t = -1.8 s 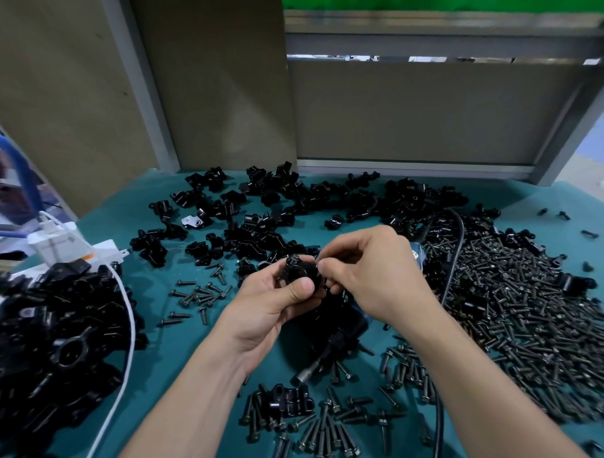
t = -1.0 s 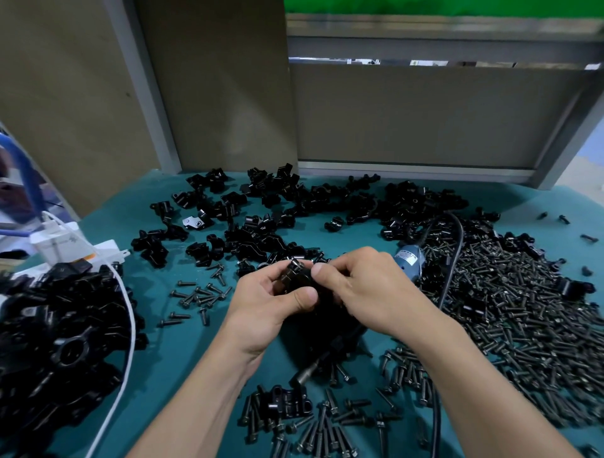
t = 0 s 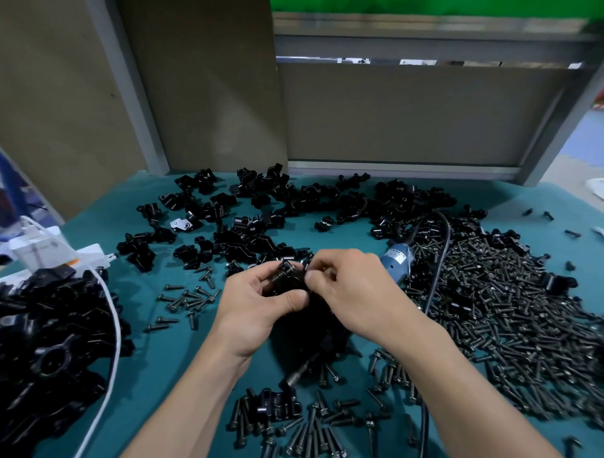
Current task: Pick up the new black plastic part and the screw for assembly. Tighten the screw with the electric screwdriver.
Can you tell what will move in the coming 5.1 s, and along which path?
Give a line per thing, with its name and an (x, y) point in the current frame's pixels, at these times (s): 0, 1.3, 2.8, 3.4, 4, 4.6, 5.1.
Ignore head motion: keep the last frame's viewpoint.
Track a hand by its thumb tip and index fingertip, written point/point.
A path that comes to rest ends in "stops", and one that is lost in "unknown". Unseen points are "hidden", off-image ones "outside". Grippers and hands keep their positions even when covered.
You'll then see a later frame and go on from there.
blue electric screwdriver: (394, 264) (394, 264) (402, 232) (401, 203) (406, 209) (404, 214) (398, 212)
black plastic clamp assembly: (289, 279) (290, 279) (274, 283) (281, 290) (281, 292) (286, 295) (281, 294)
dark metal screw: (301, 273) (308, 276) hidden hidden (301, 297) (304, 296) (298, 298)
left hand: (312, 297)/(308, 264) (314, 296)/(307, 265) (272, 265)/(285, 283) (287, 275)/(294, 274) (291, 281)/(297, 282) (293, 285)/(301, 286) (296, 283)/(298, 284)
right hand: (310, 271)/(315, 290) (316, 277)/(320, 295) (388, 222)/(383, 223) (361, 218)/(373, 193) (368, 214)/(385, 194) (367, 217)/(385, 197) (360, 219)/(379, 199)

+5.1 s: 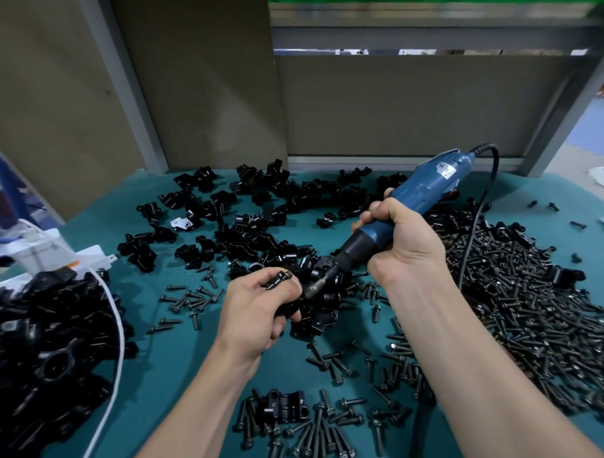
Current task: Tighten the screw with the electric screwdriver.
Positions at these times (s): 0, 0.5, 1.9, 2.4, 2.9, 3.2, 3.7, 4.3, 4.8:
blue electric screwdriver: (402, 208) (402, 210) (414, 207) (412, 204) (407, 206) (407, 205) (406, 205) (406, 201) (420, 227)
black plastic clamp assembly: (284, 294) (282, 293) (296, 295) (296, 299) (296, 301) (295, 301) (295, 302) (294, 302) (278, 290)
left hand: (300, 282)/(301, 283) (293, 283)/(298, 285) (315, 303)/(316, 298) (320, 306)/(313, 320) (321, 307)/(311, 322) (319, 308)/(308, 325) (319, 308)/(308, 324) (316, 309)/(305, 322) (267, 263)/(285, 284)
right hand: (363, 215)/(383, 194) (362, 219)/(381, 197) (376, 209)/(396, 183) (371, 210)/(394, 187) (365, 215)/(388, 191) (363, 214)/(387, 192) (361, 216)/(383, 193) (358, 217)/(377, 184) (404, 210)/(405, 212)

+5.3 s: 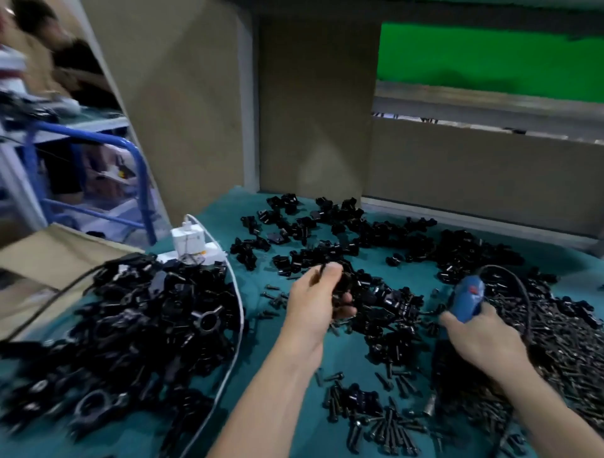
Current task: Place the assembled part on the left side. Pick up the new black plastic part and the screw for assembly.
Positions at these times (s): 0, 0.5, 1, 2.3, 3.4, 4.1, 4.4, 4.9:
blue electric screwdriver: (460, 316) (451, 328) stops
black plastic clamp assembly: (337, 285) (169, 279) (153, 288) hidden hidden hidden hidden hidden
black plastic clamp body: hidden hidden hidden (384, 295) (374, 289) (368, 287) (368, 295) (342, 286)
left hand: (331, 265)/(344, 273) (184, 262)/(181, 252) (145, 305)/(140, 276) (392, 310)/(390, 272) (375, 295)/(382, 275) (376, 293)/(390, 292) (373, 302)/(381, 302) (351, 284)/(358, 286)
right hand: (443, 312)/(476, 314) (183, 296)/(157, 272) (199, 280)/(179, 270) (393, 289)/(388, 284) (381, 305)/(385, 306) (393, 302)/(384, 294) (395, 309)/(382, 304) (399, 264)/(395, 247)

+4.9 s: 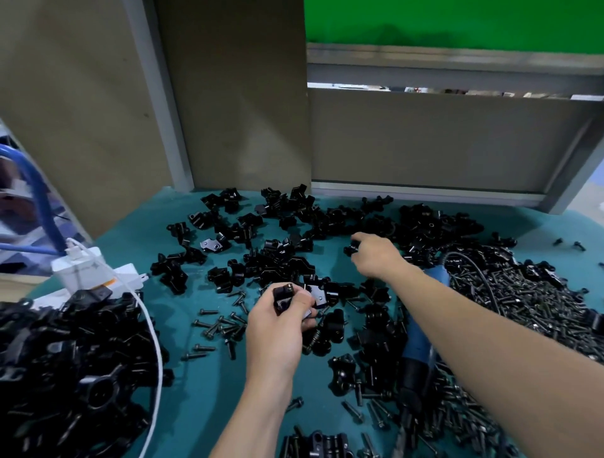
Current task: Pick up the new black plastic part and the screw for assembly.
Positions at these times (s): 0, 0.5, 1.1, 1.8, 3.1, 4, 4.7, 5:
black plastic clamp body: (291, 298) (303, 305) (329, 317) (322, 321) (332, 325) (333, 316) (326, 316) (328, 316)
black plastic clamp cap: (352, 248) (350, 277) (354, 300) (356, 304) (351, 320) (348, 311) (338, 301) (339, 306)
left hand: (302, 293)/(310, 296) (323, 311)/(326, 309) (357, 322)/(357, 302) (336, 352)/(338, 336) (342, 336)/(355, 317) (353, 342)/(356, 298) (355, 322)/(356, 306) (351, 354)/(356, 329)
right hand: (358, 254)/(352, 235) (346, 280)/(344, 274) (360, 294)/(359, 300) (358, 324)/(355, 302) (348, 304)/(346, 306) (349, 322)/(357, 314) (347, 323)/(350, 289) (339, 319)/(335, 305)

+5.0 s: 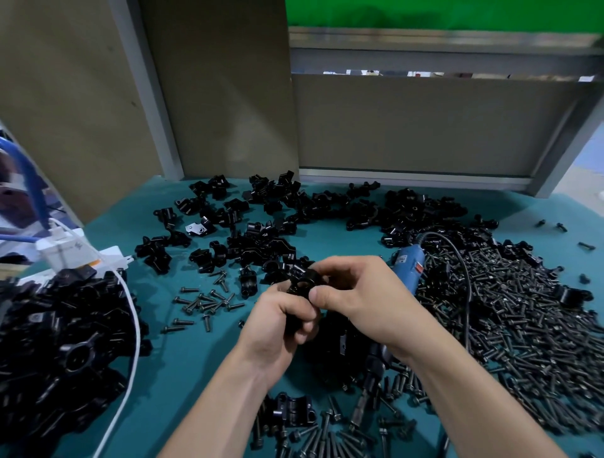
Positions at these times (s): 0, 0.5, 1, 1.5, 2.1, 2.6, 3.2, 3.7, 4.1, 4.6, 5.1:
black plastic clamp body: (296, 288) (307, 288) (314, 281) (306, 277) (309, 273) (296, 270) (299, 273) (304, 276) (310, 279) (319, 284) (322, 287)
black plastic clamp cap: (308, 279) (317, 285) (326, 276) (318, 273) (319, 270) (306, 272) (307, 277) (313, 281) (319, 284) (326, 290) (329, 293)
dark metal screw: hidden hidden hidden hidden hidden hidden hidden (330, 286) (334, 278) (333, 272) (330, 274)
left hand: (316, 322)/(324, 300) (312, 328)/(325, 288) (324, 279)/(319, 258) (317, 279)/(309, 255) (317, 283)/(319, 263) (295, 269)/(294, 254) (297, 276)/(291, 259) (306, 280)/(300, 259) (312, 281)/(307, 262) (321, 290)/(314, 265) (322, 294)/(317, 269)
right hand: (308, 291)/(304, 277) (320, 299)/(308, 279) (324, 290)/(339, 276) (315, 287)/(332, 286) (315, 288)/(332, 289) (331, 347)/(328, 341) (335, 366)/(331, 346) (341, 281)/(320, 288) (340, 270)/(343, 263) (337, 275)/(338, 274) (335, 277)/(334, 284)

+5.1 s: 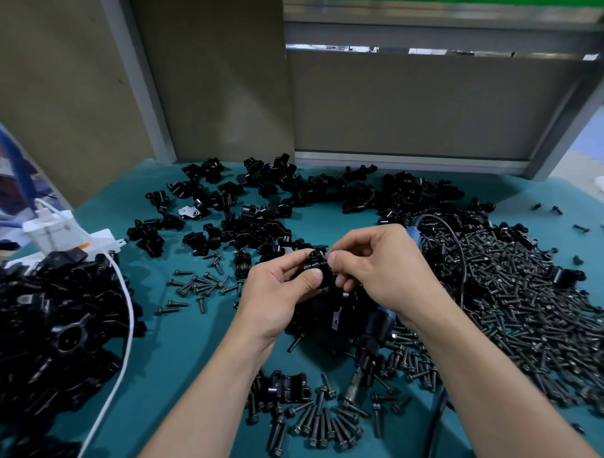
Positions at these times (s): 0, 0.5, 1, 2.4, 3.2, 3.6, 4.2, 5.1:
black plastic clamp body: (317, 268) (314, 269) (315, 272) (307, 270) (305, 267) (271, 261) (274, 260) (307, 270)
black plastic clamp cap: (325, 274) (322, 272) (324, 276) (317, 275) (313, 272) (274, 252) (265, 257) (301, 266)
dark metal screw: (326, 255) (326, 262) (324, 263) (318, 261) (311, 261) hidden hidden hidden
dark metal screw: hidden hidden hidden hidden hidden (324, 417) (337, 324) (324, 258)
left hand: (318, 275)/(313, 250) (320, 277)/(314, 248) (319, 283)/(319, 255) (316, 280)/(326, 254) (309, 274)/(312, 247) (262, 247)/(272, 248) (289, 258)/(283, 248) (333, 281)/(324, 258)
right hand: (330, 257)/(330, 265) (334, 264)/(333, 269) (326, 260)/(334, 278) (318, 257)/(336, 281) (315, 251)/(340, 286) (324, 388)/(321, 360) (323, 313)/(332, 315) (334, 252)/(325, 251)

